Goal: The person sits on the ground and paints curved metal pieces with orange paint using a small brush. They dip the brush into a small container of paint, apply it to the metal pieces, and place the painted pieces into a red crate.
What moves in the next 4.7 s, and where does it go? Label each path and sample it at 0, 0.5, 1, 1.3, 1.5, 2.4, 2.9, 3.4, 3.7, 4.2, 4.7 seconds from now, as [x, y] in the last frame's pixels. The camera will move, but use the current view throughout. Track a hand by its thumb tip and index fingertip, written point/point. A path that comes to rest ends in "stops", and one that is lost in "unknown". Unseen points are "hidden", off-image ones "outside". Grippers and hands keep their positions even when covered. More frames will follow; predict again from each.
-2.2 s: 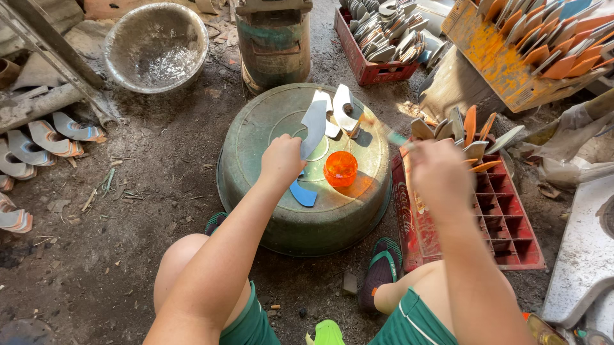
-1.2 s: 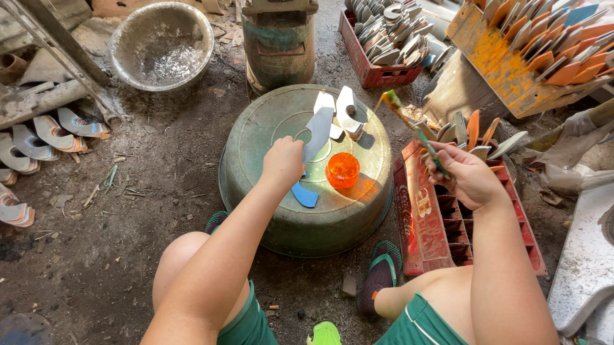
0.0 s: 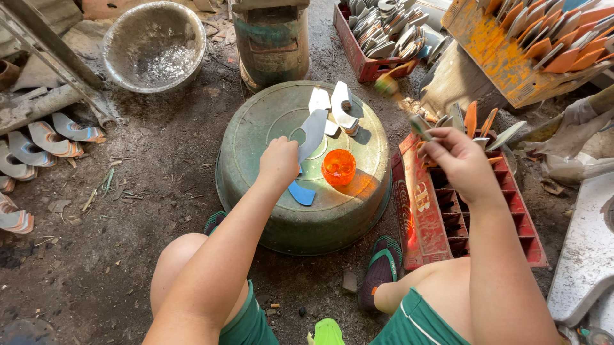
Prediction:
small green and white brush: [413, 117] [364, 150] [354, 146] [358, 144] [358, 143] [358, 134] [355, 137] [360, 138] [351, 152] [352, 149] [343, 152]
right hand: [428, 145]/[423, 137] [384, 168]/[382, 159] [367, 157]/[374, 157] [373, 152]/[381, 151] [372, 149]/[382, 146] [376, 143]/[376, 145] [368, 152]/[364, 140] [379, 148]/[367, 137] [366, 160]/[359, 150] [367, 158]/[360, 148] [356, 163]/[349, 153]

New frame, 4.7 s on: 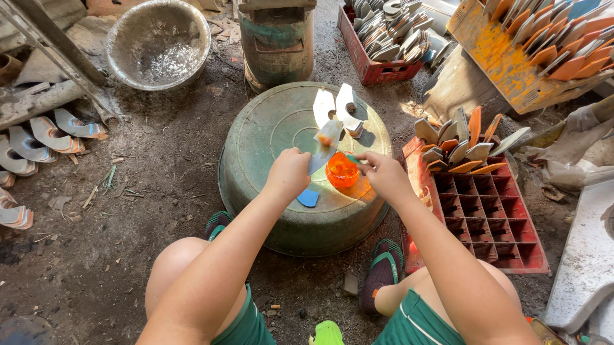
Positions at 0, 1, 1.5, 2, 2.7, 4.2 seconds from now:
small green and white brush: [349, 156] [363, 144] [349, 154] [369, 143] [380, 142] [361, 139]
left hand: [304, 174]/[307, 165] [302, 173]/[306, 166] [302, 171]/[308, 164] [303, 175]/[314, 165] [305, 171]/[315, 155] [305, 175]/[305, 132]
right hand: [362, 167]/[355, 157] [376, 156]/[371, 148] [362, 161]/[359, 151] [387, 148]/[378, 143] [398, 151]/[391, 143] [381, 149]/[371, 139]

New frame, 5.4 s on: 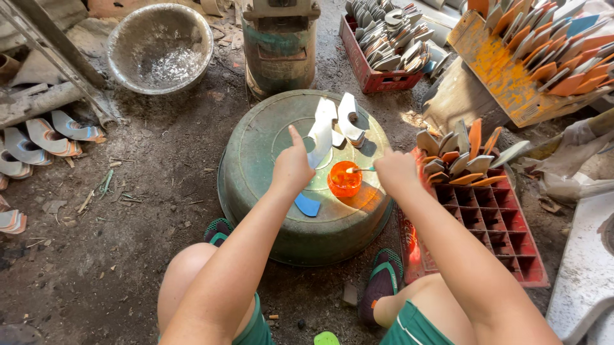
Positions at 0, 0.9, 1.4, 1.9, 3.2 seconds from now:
curved gray flat piece: [320, 140] [322, 144] [322, 140] [322, 141] [334, 142]
small green and white brush: [367, 170] [352, 177] [396, 171] [386, 168] [379, 160]
left hand: [309, 170]/[287, 125] [304, 170]/[292, 125] [306, 168]/[291, 122] [305, 168]/[292, 123] [313, 175]/[299, 124]
right hand: [384, 171]/[382, 172] [368, 177]/[367, 176] [416, 174]/[416, 172] [401, 182]/[408, 186] [394, 174]/[391, 166]

